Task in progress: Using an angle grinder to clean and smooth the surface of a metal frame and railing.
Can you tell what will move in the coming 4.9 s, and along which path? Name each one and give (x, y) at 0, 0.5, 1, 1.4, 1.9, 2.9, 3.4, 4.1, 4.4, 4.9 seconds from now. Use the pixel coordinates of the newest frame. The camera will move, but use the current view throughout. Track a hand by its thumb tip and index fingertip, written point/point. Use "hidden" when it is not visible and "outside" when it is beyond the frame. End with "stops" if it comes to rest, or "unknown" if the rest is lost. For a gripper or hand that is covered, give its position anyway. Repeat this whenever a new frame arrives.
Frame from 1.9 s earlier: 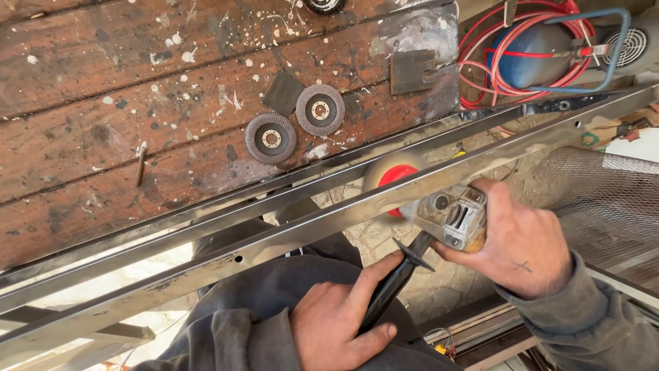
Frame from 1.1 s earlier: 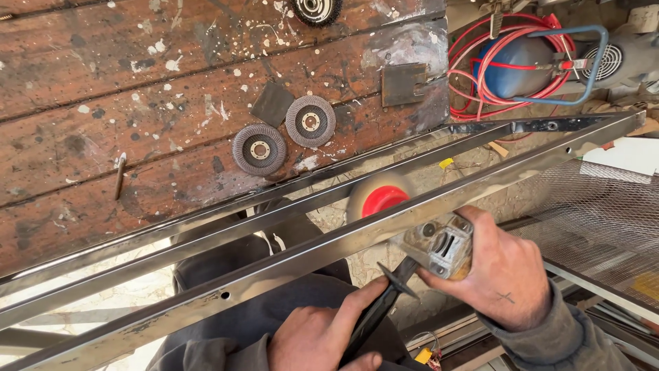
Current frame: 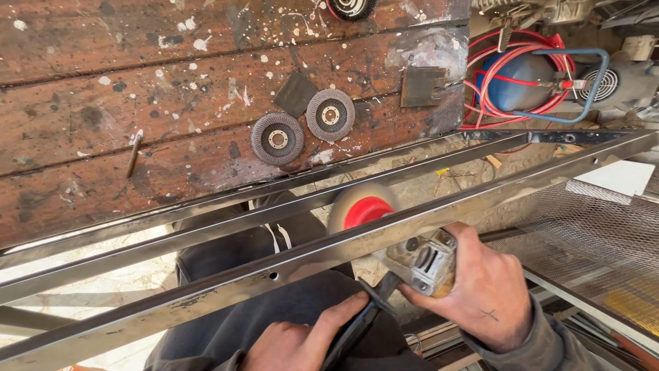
angle grinder with red-backed disc: (414, 255) (422, 249) (406, 254) (488, 214) (565, 193) (536, 209) (524, 204) (371, 298) (325, 320) outside
left hand: (352, 350)/(358, 289) outside/(368, 288) outside/(345, 290) (434, 319)/(442, 243) (515, 271)/(521, 213) (482, 296)/(488, 229) (472, 285)/(479, 227) outside/(300, 334) outside outside
right hand: (401, 283)/(449, 221) (411, 278)/(461, 219) (395, 282)/(445, 224) (480, 235)/(528, 181) (544, 212)/(596, 169) (519, 232)/(570, 182) (507, 229)/(561, 188) (349, 306)/(398, 288) (300, 307)/(355, 296) outside/(274, 335)

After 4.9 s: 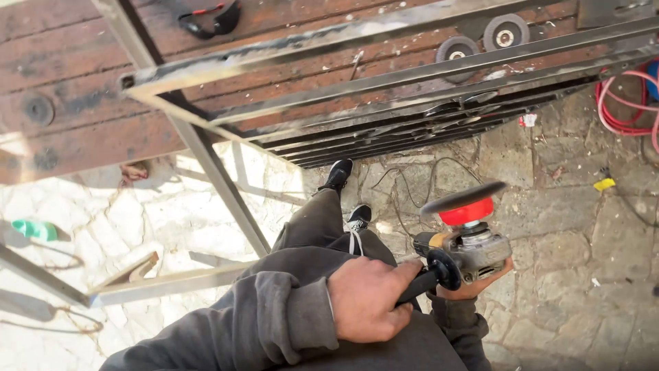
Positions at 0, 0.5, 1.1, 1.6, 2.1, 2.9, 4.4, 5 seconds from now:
angle grinder with red-backed disc: (476, 253) (381, 270) (307, 250) (243, 203) (253, 193) (274, 185) (257, 181) (261, 175)
left hand: (406, 312)/(414, 269) outside/(324, 327) (253, 351)/(263, 311) (230, 279)/(228, 262) (226, 258)/(226, 253) (231, 254)/(227, 249) (224, 254)/(249, 246) (223, 247)/(248, 241)
right hand: (458, 254)/(488, 234) (402, 261)/(412, 238) (330, 253)/(351, 222) (268, 219)/(273, 183) (295, 201)/(296, 170) (336, 186)/(325, 172) (279, 203)/(286, 168) (281, 196)/(282, 163)

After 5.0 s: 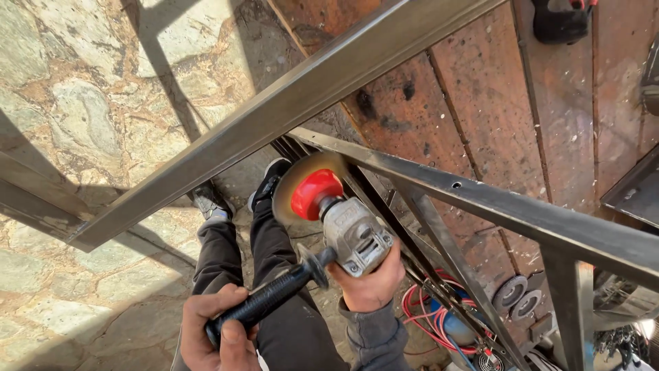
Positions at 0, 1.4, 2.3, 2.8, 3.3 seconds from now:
angle grinder with red-backed disc: (350, 232) (344, 239) (347, 241) (331, 247) (328, 262)
left hand: (225, 317)/(236, 295) (250, 319)/(252, 309) (217, 286)/(224, 281) (222, 283)/(229, 277) (251, 344)/(224, 325)
right hand: (326, 258)/(370, 230) (327, 257)/(354, 237) (338, 267)/(361, 241) (317, 272)/(334, 233) (318, 282)/(324, 258)

